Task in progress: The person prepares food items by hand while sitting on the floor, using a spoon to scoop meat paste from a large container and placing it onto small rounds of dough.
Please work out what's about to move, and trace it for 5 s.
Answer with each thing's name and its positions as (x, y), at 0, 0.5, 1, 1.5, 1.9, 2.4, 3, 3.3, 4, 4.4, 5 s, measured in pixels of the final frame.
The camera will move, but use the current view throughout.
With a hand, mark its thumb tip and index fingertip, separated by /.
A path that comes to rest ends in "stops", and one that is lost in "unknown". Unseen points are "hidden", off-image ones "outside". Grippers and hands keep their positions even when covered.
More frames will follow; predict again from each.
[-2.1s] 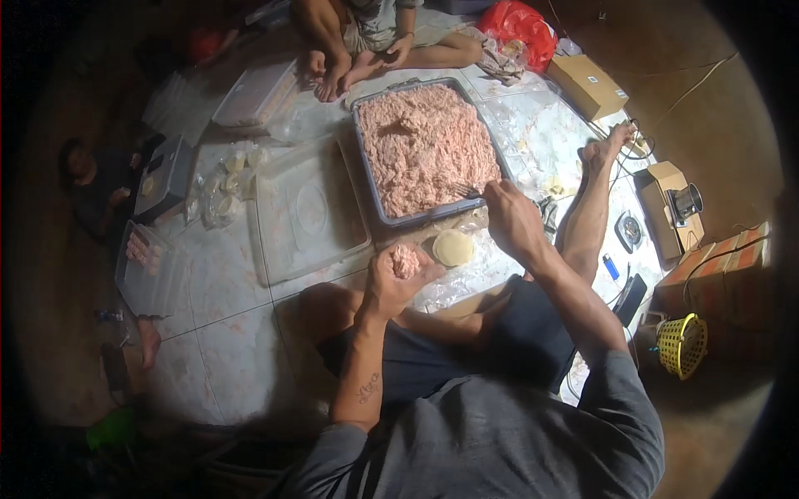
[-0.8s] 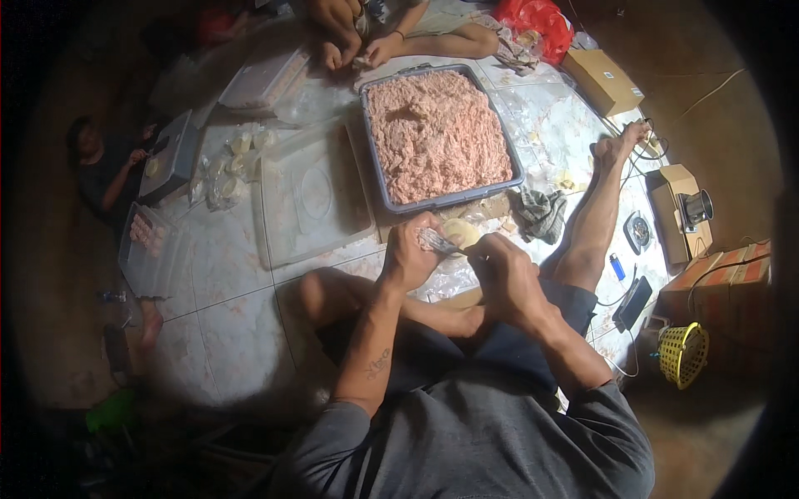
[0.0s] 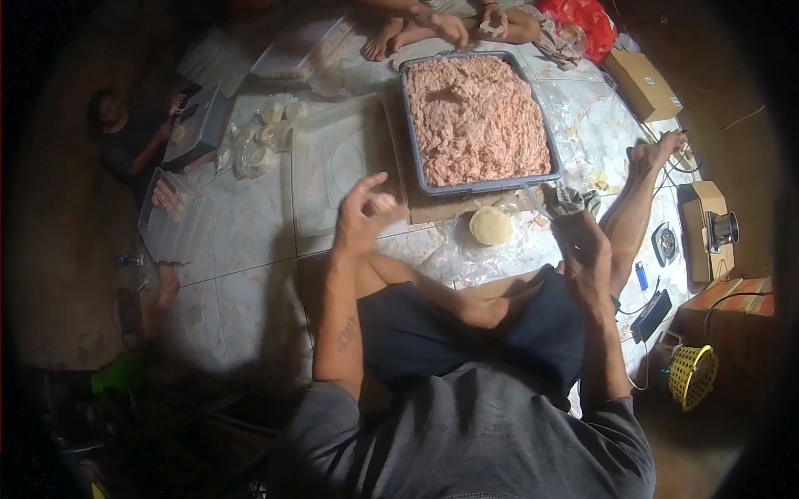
metal fork: (542, 212) (585, 246) (587, 250) (535, 175) (504, 194) (512, 103) (529, 148) (533, 151) (486, 158) (480, 204) (486, 228)
meat-filled dumpling: (381, 203) (379, 173) (385, 179) (392, 187) (392, 187) (392, 187) (392, 187) (392, 187) hidden hidden hidden
meat-filled dumpling: hidden hidden hidden hidden hidden (495, 222) (495, 222) (495, 221) (478, 224) (445, 192) (442, 231)
left hand: (404, 211)/(389, 186) (380, 146)/(375, 159) (403, 143)/(384, 161) (491, 226)/(485, 222) (413, 199)/(469, 179) (499, 245)/(493, 229) (502, 237)/(496, 231) (500, 236)/(491, 227) (456, 200)/(475, 198) (376, 185)/(440, 162) (414, 196)/(475, 211)
right hand: (562, 236)/(561, 229) (591, 263)/(590, 253) (591, 258)/(590, 248) (548, 175)/(547, 174) (518, 204)/(517, 200) (530, 113)/(527, 108) (517, 153)/(517, 153) (525, 156)/(525, 156) (493, 158)/(492, 158) (490, 212)/(480, 202) (520, 244)/(495, 232)

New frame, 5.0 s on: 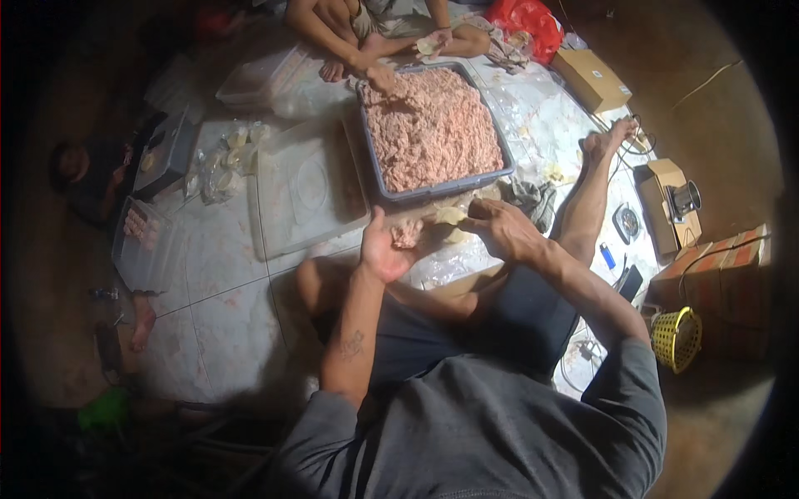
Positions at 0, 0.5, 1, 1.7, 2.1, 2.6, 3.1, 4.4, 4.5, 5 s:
metal fork: (447, 225) (435, 223) (430, 241) (453, 198) (457, 227) (471, 219) (446, 239) (461, 247) (444, 250) (464, 242)
meat-filled dumpling: (406, 233) (405, 229) (398, 228) (421, 237) (415, 209) (417, 216) (422, 217) (406, 218) (414, 221) (406, 218)
left hand: (377, 202)/(436, 212) (362, 206)/(421, 199) (361, 210)/(409, 199) (425, 233)/(436, 204) (442, 224)/(421, 195) (446, 231)/(419, 205) (452, 231)/(419, 213) (447, 232)/(422, 203) (449, 235)/(429, 210) (448, 233)/(420, 195)
right hand: (482, 236)/(456, 228) (463, 232)/(450, 220) (449, 250)/(444, 240) (438, 220)/(434, 213) (469, 232)/(463, 241) (469, 228)/(466, 227) (453, 250)/(444, 245) (466, 256)/(456, 255) (455, 256)/(444, 253) (467, 257)/(455, 257)

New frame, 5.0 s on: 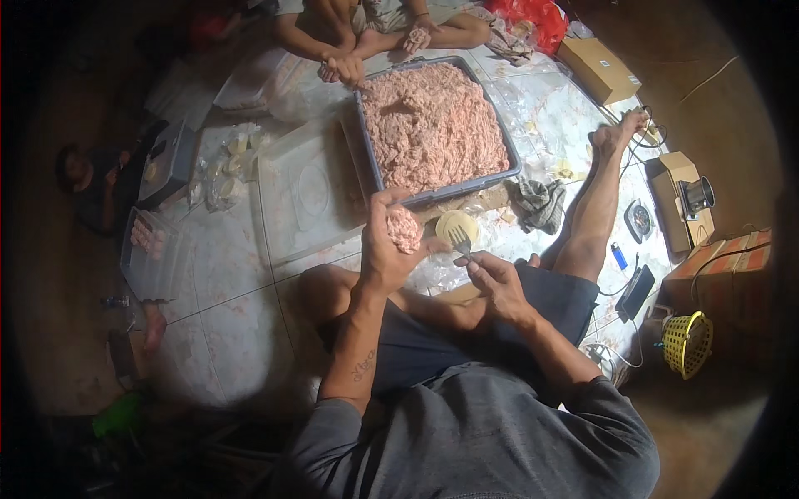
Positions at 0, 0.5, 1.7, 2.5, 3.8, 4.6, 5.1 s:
metal fork: (466, 248) (439, 236) (490, 171) (447, 240) (471, 222) (480, 211) (471, 219)
meat-filled dumpling: (402, 230) (420, 227) (406, 241) (422, 233) (421, 229) (410, 226) (418, 225)
left hand: (446, 243)/(416, 205) (463, 245)/(431, 221) (443, 257)/(426, 234) (447, 236)/(427, 225) (457, 243)/(442, 224) (454, 233)/(438, 221) (452, 230)/(434, 222)
right hand: (469, 265)/(457, 264) (456, 264)/(450, 255) (501, 179)/(495, 162) (478, 248)/(470, 241) (500, 234)/(492, 228) (493, 236)/(487, 229) (492, 237)/(491, 227)

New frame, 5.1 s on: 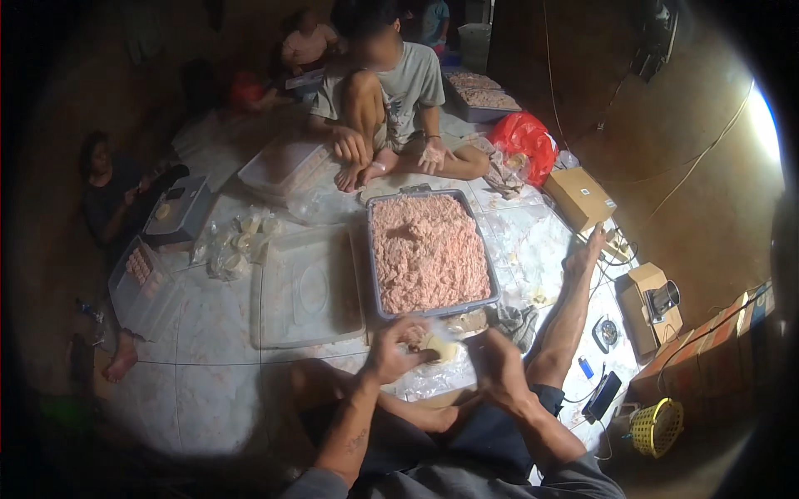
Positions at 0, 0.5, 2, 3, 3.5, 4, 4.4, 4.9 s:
metal fork: (456, 337) (453, 328) hidden hidden (475, 293) stops
meat-filled dumpling: (411, 338) (408, 339) (351, 275) hidden hidden hidden hidden hidden
grey cloth rag: (517, 323) (517, 323) (517, 323) (517, 323) (517, 323) (517, 323) (496, 318) (485, 332)
left hand: (439, 345)/(425, 336) (431, 354)/(417, 332) (443, 356)/(437, 349) (435, 353)/(429, 347) (388, 334)/(387, 336) (366, 334)/(364, 344) (442, 326)/(455, 333) (462, 342)/(479, 338)
right hand: (472, 352)/(472, 344) (477, 341)/(474, 334) (347, 280)/(341, 270) (417, 254)/(423, 245) (484, 355)/(481, 354) (496, 327)/(512, 308) (517, 313)/(515, 320) (489, 317)/(494, 318)

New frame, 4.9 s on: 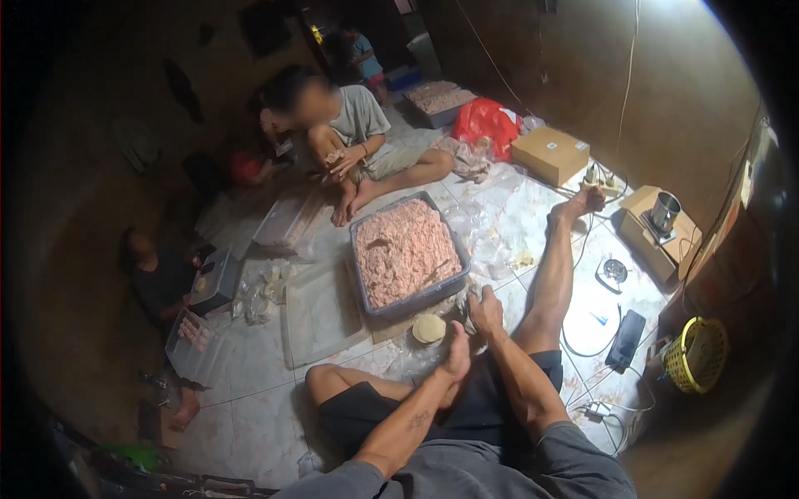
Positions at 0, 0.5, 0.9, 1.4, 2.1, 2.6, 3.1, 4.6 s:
metal fork: (437, 269) (437, 269) (437, 269) (437, 269) (432, 279) (440, 211) (399, 220) (409, 293)
meat-filled dumpling: hidden hidden hidden (435, 329) (435, 329) (417, 333) (392, 343) (393, 307)
grey cloth rag: (472, 308) (452, 324) (480, 306) (489, 298) stops
left hand: (448, 321)/(473, 316) (461, 329)/(460, 309) (446, 323)/(451, 321) (428, 355)/(423, 331) (435, 334)/(434, 330) (415, 326)/(421, 332) (392, 326)/(398, 332) (352, 299)/(392, 285)
right hand: (471, 293)/(481, 294) (454, 314)/(442, 312) (490, 291)/(477, 294) (498, 257)/(508, 256) (444, 277)/(462, 283) (455, 206)/(454, 207) (414, 224)/(418, 224) (435, 299)/(426, 291)

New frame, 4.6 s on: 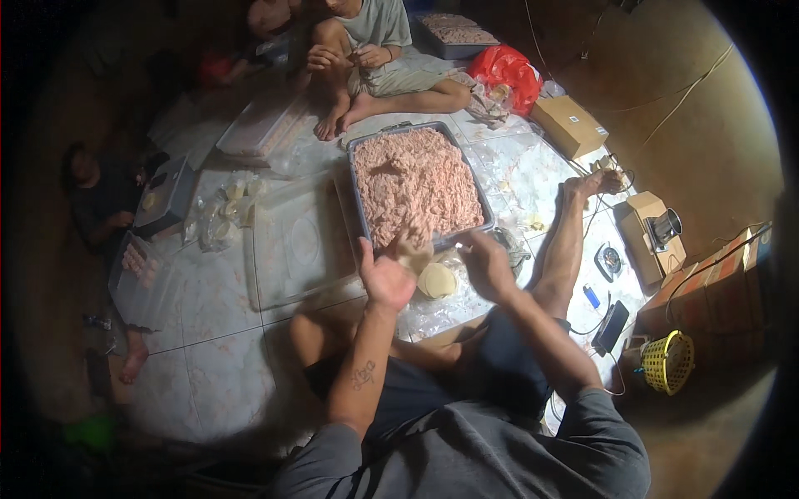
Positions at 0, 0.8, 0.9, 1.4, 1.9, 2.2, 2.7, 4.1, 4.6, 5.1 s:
metal fork: (447, 245) (446, 288) (448, 285) (435, 282) (420, 298) (436, 289) (439, 260) (456, 276) (430, 285) (435, 297)
meat-filled dumpling: (411, 253) (392, 284) (385, 283) (397, 293) (392, 295) (407, 293) (416, 299) (388, 271) (390, 275) (393, 275)
left hand: (362, 238)/(413, 226) (347, 268)/(394, 249) (343, 267)/(390, 249) (356, 268)/(416, 264) (356, 274)/(404, 269) (367, 269)/(415, 270) (414, 291)/(427, 274) (425, 275)/(402, 260) (423, 280)/(403, 270) (427, 290)/(409, 270)
right hand: (464, 253)/(456, 241) (467, 306)/(452, 292) (468, 306)/(450, 289) (462, 299)/(442, 284) (451, 317)/(438, 307) (460, 301)/(444, 290) (428, 292)/(420, 293) (461, 296)/(454, 296) (449, 302)/(442, 295) (437, 309)/(428, 308)

